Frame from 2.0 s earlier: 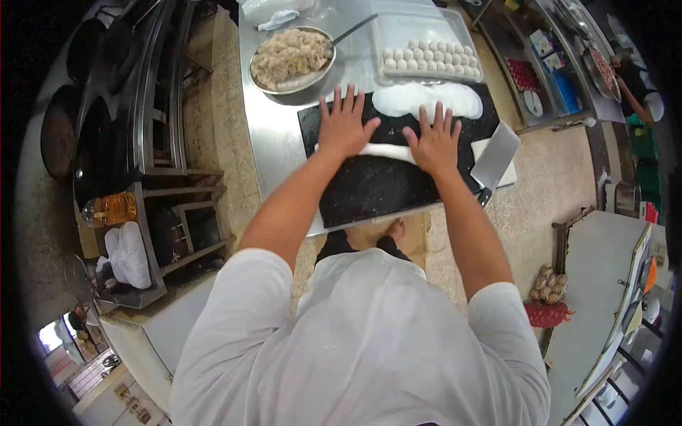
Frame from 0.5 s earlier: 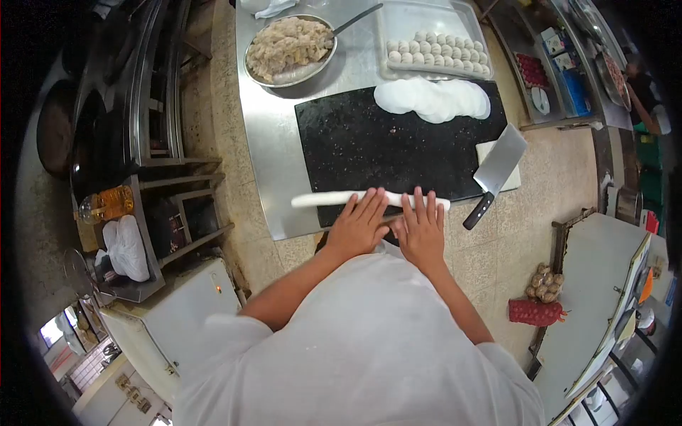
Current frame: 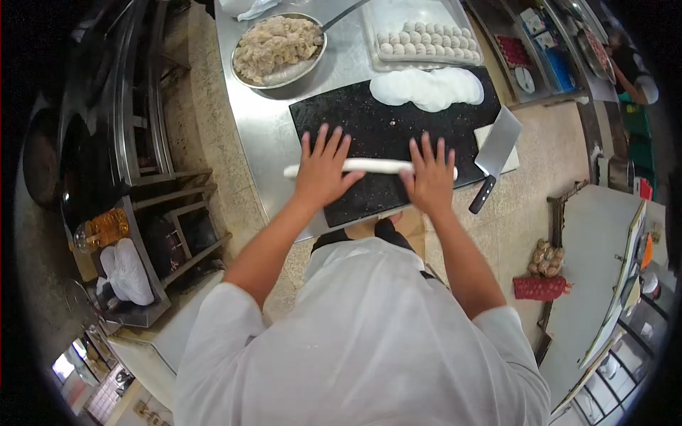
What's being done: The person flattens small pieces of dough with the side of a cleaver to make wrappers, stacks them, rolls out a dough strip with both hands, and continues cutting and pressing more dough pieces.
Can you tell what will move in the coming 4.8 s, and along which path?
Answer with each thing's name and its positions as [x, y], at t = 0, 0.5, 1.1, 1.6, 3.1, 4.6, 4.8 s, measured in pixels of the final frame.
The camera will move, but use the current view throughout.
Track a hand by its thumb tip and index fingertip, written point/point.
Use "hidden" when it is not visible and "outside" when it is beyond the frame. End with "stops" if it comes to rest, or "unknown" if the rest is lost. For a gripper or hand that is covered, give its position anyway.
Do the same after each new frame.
long white dough strip: [371, 166] [365, 156] [363, 154] [364, 181] [405, 161] [344, 114] [336, 125]
steel cleaver with black handle: [497, 150] [497, 150] [497, 150] [497, 150] [497, 150] [533, 173] [508, 163]
left hand: [360, 169]/[346, 136] [316, 179]/[317, 172] [296, 165]/[293, 156] [312, 192]/[304, 182] [432, 156]/[433, 121] [341, 105]/[330, 112] [357, 153]/[343, 140]
right hand: [402, 166]/[413, 137] [393, 116]/[412, 91] [403, 131]/[415, 101] [422, 188]/[416, 174] [446, 199]/[449, 196] [522, 199]/[506, 202] [499, 186]/[488, 192]

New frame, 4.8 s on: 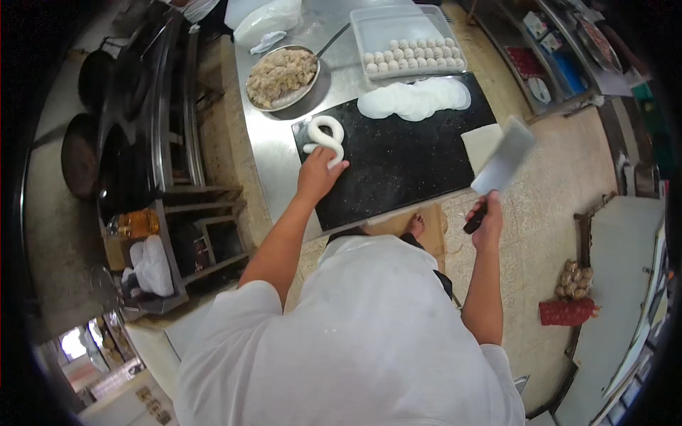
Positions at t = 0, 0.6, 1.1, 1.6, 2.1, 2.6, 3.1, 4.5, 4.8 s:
steel cleaver with black handle: [500, 164] [328, 187] [341, 211] [526, 184] [372, 231] [385, 225] [390, 227] [418, 196] [377, 248]
small dough piece / round wrapper: hidden hidden [294, 179] hidden hidden hidden [373, 183] [373, 183] [369, 200]
left hand: [347, 163]/[334, 153] [318, 175]/[313, 164] [310, 177]/[303, 171] [404, 207]/[419, 180] [391, 221]/[414, 199] [384, 234]/[415, 222] [391, 236]/[417, 223] [437, 182]/[460, 152] [393, 194]/[380, 182]
right hand: [494, 189]/[483, 197] [355, 229]/[362, 222] [371, 242]/[376, 241] [504, 204]/[497, 200] [385, 237]/[388, 233] [381, 241]/[401, 226] [376, 248]/[404, 235] [413, 214]/[438, 207] [376, 282]/[395, 276]

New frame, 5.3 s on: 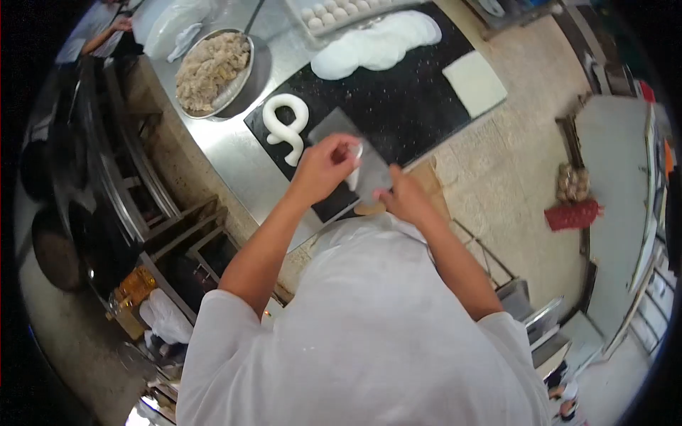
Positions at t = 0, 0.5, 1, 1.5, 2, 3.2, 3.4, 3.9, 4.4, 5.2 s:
steel cleaver with black handle: [355, 155] [436, 146] [466, 111] [345, 155] [370, 145] [375, 127] stops
small batch of white wrappers: [410, 31] [410, 31] [410, 31] [410, 31] [410, 31] [397, 47] [397, 49] [394, 53] [390, 59] outside
large batch of white wrappers: [346, 55] [346, 55] [346, 55] [346, 55] [346, 55] [351, 67] [347, 67] [332, 65] [329, 92] [344, 120]
small dough piece / round wrapper: [354, 166] [330, 69] [323, 69] [323, 69] [323, 69] hidden hidden hidden hidden hidden
left hand: [355, 160]/[354, 142] [307, 58]/[299, 49] [302, 159]/[286, 155] [296, 163]/[286, 154] [317, 104]/[314, 85] [369, 39]/[367, 36] [373, 42]/[368, 40] [359, 59]/[360, 53] [308, 109]/[300, 88] [340, 132]/[332, 125]
right hand: [384, 185]/[394, 166] [460, 180]/[464, 171] [468, 136]/[467, 141] [387, 181]/[396, 180] [408, 137]/[410, 122] [399, 25]/[399, 12] [398, 23]/[399, 12] [400, 22]/[401, 12] [403, 27]/[398, 21] outside

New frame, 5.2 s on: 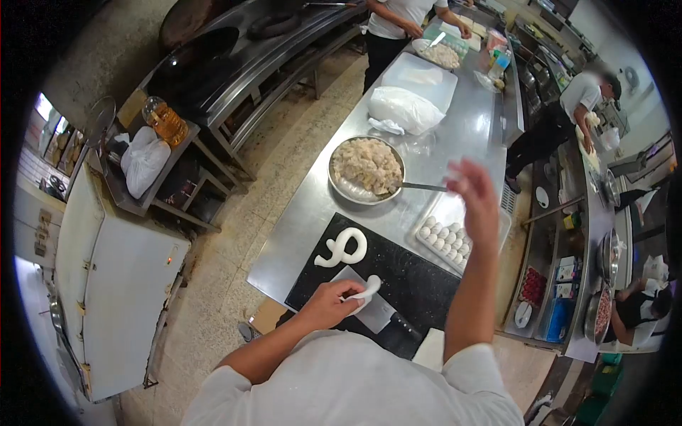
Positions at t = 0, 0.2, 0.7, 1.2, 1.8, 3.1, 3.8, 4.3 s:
steel cleaver with black handle: [373, 309] [373, 309] [373, 309] [363, 304] [313, 284] [320, 326] [346, 328] [359, 326]
large batch of white wrappers: [367, 291] [396, 295] [446, 75] hidden hidden hidden hidden hidden
small dough piece / round wrapper: hidden hidden hidden hidden [311, 261] hidden [342, 318] [342, 318]
left hand: [360, 299]/[362, 291] [403, 281]/[407, 268] [411, 108]/[408, 97] [321, 269]/[320, 253] [316, 265]/[318, 256] [332, 341]/[360, 340] [358, 338]/[385, 341] [366, 338]/[395, 339]
right hand: [458, 178]/[461, 157] [445, 273]/[447, 265] [424, 326]/[439, 314] [392, 338]/[398, 325] [304, 326]/[314, 325] [318, 341]/[323, 339] [344, 339]/[352, 344] [342, 340]/[363, 343]

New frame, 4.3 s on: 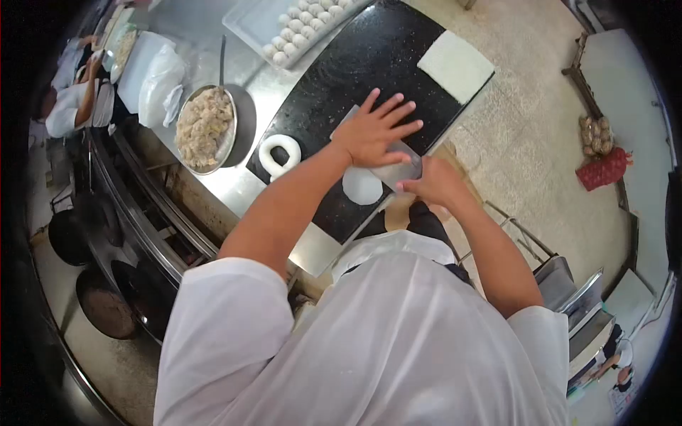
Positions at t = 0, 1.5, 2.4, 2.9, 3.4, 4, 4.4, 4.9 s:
steel cleaver with black handle: [390, 162] [408, 169] [359, 171] [457, 151] [456, 90] [300, 218] [375, 211] [461, 86]
small dough piece / round wrapper: [362, 185] [362, 185] [357, 182] [395, 20] [385, 21] stops
small dough piece / round wrapper: hidden hidden hidden hidden hidden [281, 213] [298, 228] hidden
left hand: [407, 158]/[420, 120] [430, 164]/[448, 128] [354, 184]/[351, 171] [377, 13]/[372, 6] [334, 179]/[312, 186] [293, 205]/[285, 200] [312, 211]/[307, 216] [403, 173]/[401, 136]
right hand: [402, 191]/[418, 162] [415, 191]/[433, 173] [392, 200]/[396, 180] [487, 182]/[490, 169] [464, 116]/[463, 118] [348, 230]/[350, 222] [415, 235]/[418, 228] [467, 103]/[462, 112]

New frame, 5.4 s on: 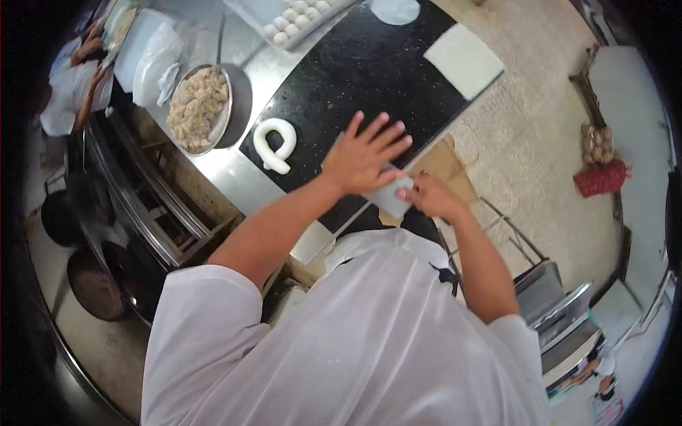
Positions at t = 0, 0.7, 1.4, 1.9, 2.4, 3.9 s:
steel cleaver with black handle: [385, 187] [388, 157] [400, 193] [396, 198] [411, 166] [487, 70]
left hand: [398, 176]/[406, 141] [409, 150]/[429, 116] [414, 197]/[436, 166] [411, 186]/[429, 151] [423, 127]/[404, 93] [356, 117]/[340, 103]
right hand: [399, 193]/[406, 192] [398, 183]/[419, 158] [400, 213]/[421, 189] [401, 217]/[416, 193] [417, 203]/[435, 184] [481, 106]/[478, 108]

